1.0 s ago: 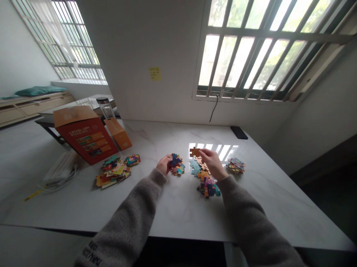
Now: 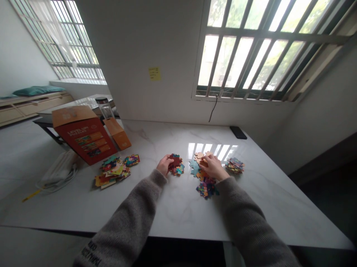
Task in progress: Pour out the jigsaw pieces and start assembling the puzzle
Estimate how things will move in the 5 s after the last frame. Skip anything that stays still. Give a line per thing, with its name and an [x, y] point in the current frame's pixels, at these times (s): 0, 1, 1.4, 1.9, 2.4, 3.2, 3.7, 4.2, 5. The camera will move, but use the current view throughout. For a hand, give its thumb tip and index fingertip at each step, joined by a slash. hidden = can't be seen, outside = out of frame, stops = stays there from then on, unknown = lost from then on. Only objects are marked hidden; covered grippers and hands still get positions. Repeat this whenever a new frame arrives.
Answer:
dark red puzzle piece: [175, 160] [177, 161] [168, 156] [176, 161] [179, 161] [178, 159] [187, 161] [233, 157] [238, 161]
green and cream puzzle piece: [201, 159] [189, 159] [177, 164] hidden hidden hidden hidden hidden hidden
purple patterned puzzle piece: hidden hidden [200, 156] [201, 155] [195, 155] [178, 167] stops
left hand: [175, 161]/[173, 158] [176, 162]/[174, 157] [167, 156]/[165, 152] [176, 162]/[174, 157] [179, 162]/[176, 155] [177, 160]/[173, 156] [175, 157]/[175, 156] [178, 160]/[178, 159] [172, 162]/[173, 159]
right hand: [201, 165]/[201, 160] [195, 159]/[192, 157] [185, 163]/[182, 162] [201, 156]/[200, 151] [197, 154]/[197, 157] [194, 158]/[189, 157] [190, 160]/[188, 160] [237, 154]/[234, 151] [204, 164]/[200, 162]

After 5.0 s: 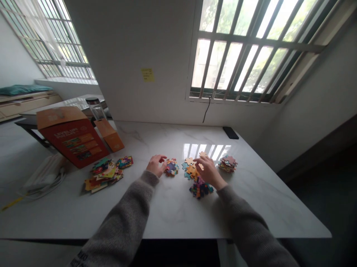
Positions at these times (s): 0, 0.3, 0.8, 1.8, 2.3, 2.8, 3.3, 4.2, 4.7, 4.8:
dark blue puzzle piece: hidden hidden [169, 167] [160, 159] [158, 160] hidden hidden hidden hidden hidden
small stack of puzzle pieces: [171, 168] [171, 168] [171, 168] [171, 168] [168, 168] [166, 163] [164, 162] [123, 159] stops
orange-backed puzzle piece: [191, 169] [191, 168] [191, 169] [171, 164] hidden hidden hidden hidden hidden hidden
left hand: [166, 163]/[167, 159] [177, 177]/[177, 160] [171, 172]/[168, 163] [160, 159]/[158, 156] [158, 161]/[157, 158] [164, 170]/[167, 160] [166, 164]/[166, 160] [125, 155]/[126, 155] [146, 156]/[150, 152] [161, 163]/[165, 159]
right hand: [197, 164]/[193, 162] [189, 169]/[187, 163] [188, 173]/[187, 168] [175, 167]/[174, 159] [169, 173]/[170, 163] [173, 166]/[173, 162] [167, 167]/[167, 158] [185, 165]/[181, 160] [200, 157]/[196, 153] [197, 160]/[193, 158]

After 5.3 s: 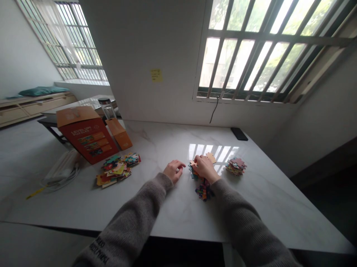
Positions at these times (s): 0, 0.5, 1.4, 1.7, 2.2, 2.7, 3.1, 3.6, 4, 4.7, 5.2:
blue puzzle piece: [195, 163] [186, 166] [178, 163] [181, 166] hidden hidden hidden hidden hidden hidden hidden
green edge puzzle piece: hidden hidden [191, 164] [190, 158] [182, 164] [176, 160] [177, 161] [177, 161] [177, 161] [179, 163] hidden
light teal puzzle piece: hidden hidden hidden hidden [193, 176] [192, 176] [194, 167] [238, 160] stops
navy puzzle piece: hidden hidden hidden hidden hidden hidden hidden [211, 158] [211, 158] [210, 157] [185, 164]
left hand: [181, 169]/[185, 168] [185, 164]/[185, 165] [176, 164]/[177, 156] [181, 166]/[182, 158] [181, 163]/[181, 157] [174, 162]/[174, 155] [175, 163]/[174, 156] [175, 164]/[175, 156] [175, 163]/[175, 156] [178, 165]/[178, 157] [182, 162]/[183, 165]
right hand: [193, 165]/[195, 163] [188, 163]/[185, 159] [193, 160]/[193, 162] [194, 156]/[194, 158] [193, 161]/[190, 156] [191, 178]/[194, 170] [195, 165]/[197, 166] [241, 163]/[239, 163] [242, 164]/[238, 163] [208, 156]/[209, 157] [190, 168]/[186, 166]

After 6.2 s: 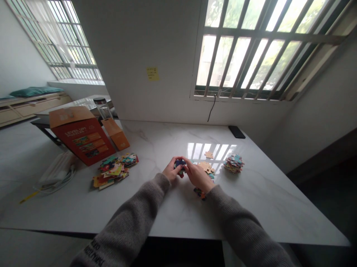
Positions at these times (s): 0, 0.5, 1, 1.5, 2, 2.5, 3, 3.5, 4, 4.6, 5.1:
multicolored puzzle piece: [209, 154] [208, 154] [187, 162] [175, 162] [175, 163] hidden hidden hidden hidden hidden hidden
yellow puzzle piece with teal back: [191, 164] [191, 164] [191, 164] [190, 163] [186, 157] [181, 167] [176, 164] [175, 164] [177, 164] [176, 168] [175, 168]
teal puzzle piece: hidden hidden hidden hidden hidden hidden [205, 165] [204, 159] [237, 157] [235, 159] [235, 159]
left hand: [184, 164]/[182, 159] [177, 163]/[177, 157] [180, 162]/[181, 160] [175, 162]/[173, 157] [175, 164]/[175, 157] [181, 163]/[183, 160] [177, 163]/[176, 159] [176, 162]/[175, 159] [177, 164]/[177, 159] [176, 167]/[176, 164] [179, 166]/[182, 164]
right hand: [187, 166]/[182, 159] [209, 157]/[207, 151] [191, 159]/[190, 159] [190, 166]/[195, 161] [190, 159]/[189, 159] [187, 161]/[183, 164] [204, 168]/[203, 163] [206, 159]/[206, 161] [244, 155]/[241, 153] [212, 165]/[207, 166] [200, 193]/[203, 185]

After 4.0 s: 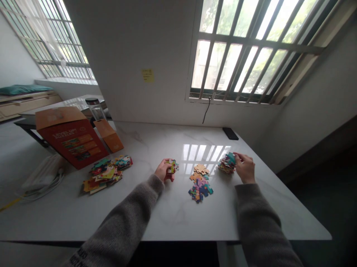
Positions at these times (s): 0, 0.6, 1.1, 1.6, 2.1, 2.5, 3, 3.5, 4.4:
magenta puzzle piece: hidden [199, 187] [198, 187] [180, 166] [179, 162] [178, 161] [179, 164] hidden hidden
navy and orange puzzle piece: hidden hidden hidden [184, 164] [194, 156] [189, 161] [185, 162] [173, 163] [176, 166]
left hand: [172, 166]/[172, 161] [171, 169]/[171, 166] [173, 168]/[177, 165] [181, 167]/[180, 161] [177, 163]/[175, 162] [175, 162]/[174, 161] [179, 165]/[177, 165] [175, 162]/[171, 157] [178, 165]/[176, 159]
right hand: [236, 156]/[234, 154] [206, 166]/[202, 167] [195, 195]/[197, 187] [187, 161]/[182, 168] [197, 159]/[195, 161] [194, 161]/[192, 167] [189, 164]/[189, 168] [196, 171]/[194, 168] [190, 177]/[186, 170]

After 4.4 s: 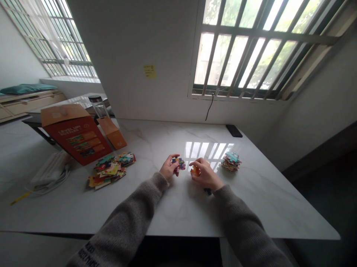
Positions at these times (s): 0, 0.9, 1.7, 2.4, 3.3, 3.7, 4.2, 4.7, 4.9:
blue and orange puzzle piece: [196, 171] [180, 163] [179, 163] [179, 163] hidden hidden hidden hidden hidden
turquoise puzzle piece: hidden [204, 164] [202, 165] [194, 159] [178, 166] [173, 161] [154, 156] [169, 160] [170, 161]
purple puzzle piece: hidden hidden hidden [198, 169] [199, 168] [198, 160] [170, 166] [171, 170] [171, 170]
left hand: [181, 161]/[179, 156] [180, 165]/[179, 158] [178, 166]/[179, 159] [179, 166]/[179, 159] [179, 161]/[178, 157] [173, 159]/[172, 154] [151, 153]/[149, 149] [170, 160]/[167, 154] [171, 161]/[169, 155]
right hand: [193, 173]/[189, 167] [203, 161]/[198, 158] [201, 166]/[201, 166] [200, 158]/[201, 163] [197, 170]/[198, 170] [201, 157]/[201, 161] [171, 162]/[174, 166] [206, 162]/[201, 161] [206, 170]/[204, 166]

